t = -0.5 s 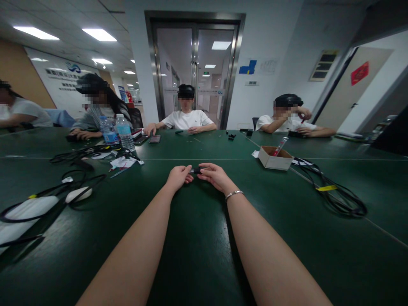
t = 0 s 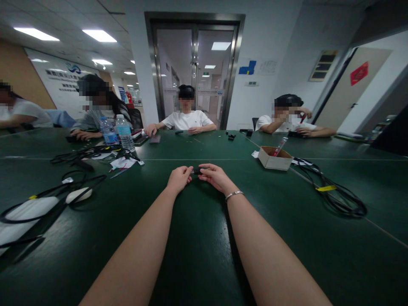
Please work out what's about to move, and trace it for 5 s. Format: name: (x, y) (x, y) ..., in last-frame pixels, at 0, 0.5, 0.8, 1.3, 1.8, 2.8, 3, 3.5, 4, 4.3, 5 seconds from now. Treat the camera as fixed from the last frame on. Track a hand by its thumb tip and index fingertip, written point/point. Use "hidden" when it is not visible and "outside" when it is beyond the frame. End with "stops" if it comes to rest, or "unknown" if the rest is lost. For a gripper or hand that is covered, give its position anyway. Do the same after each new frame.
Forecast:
left hand: (193, 167)/(192, 176) (192, 167)/(193, 169) (193, 169)/(193, 166) (193, 168)/(193, 166) (193, 169)/(191, 167) (194, 171)/(191, 168) (194, 171)/(191, 168) (192, 169)/(193, 167) stops

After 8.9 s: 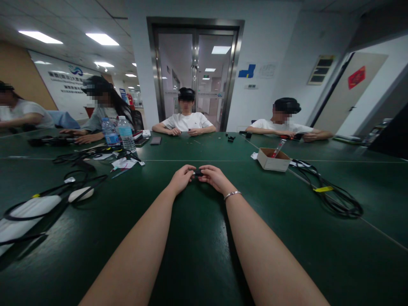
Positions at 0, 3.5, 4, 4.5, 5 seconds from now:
small black device with metal end: (198, 173) (191, 182) (193, 182) (193, 181) (193, 176)
left hand: (193, 170)/(196, 170) (190, 175)/(192, 176) (192, 176)/(193, 178) (192, 175)/(193, 176) (189, 173)/(190, 172)

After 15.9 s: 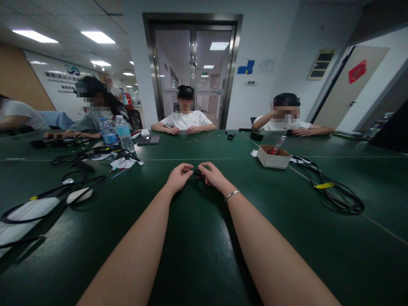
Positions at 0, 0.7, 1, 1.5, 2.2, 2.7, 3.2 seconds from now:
right hand: (199, 169)/(200, 166) (199, 171)/(198, 166) (199, 173)/(198, 166) (199, 179)/(195, 172) stops

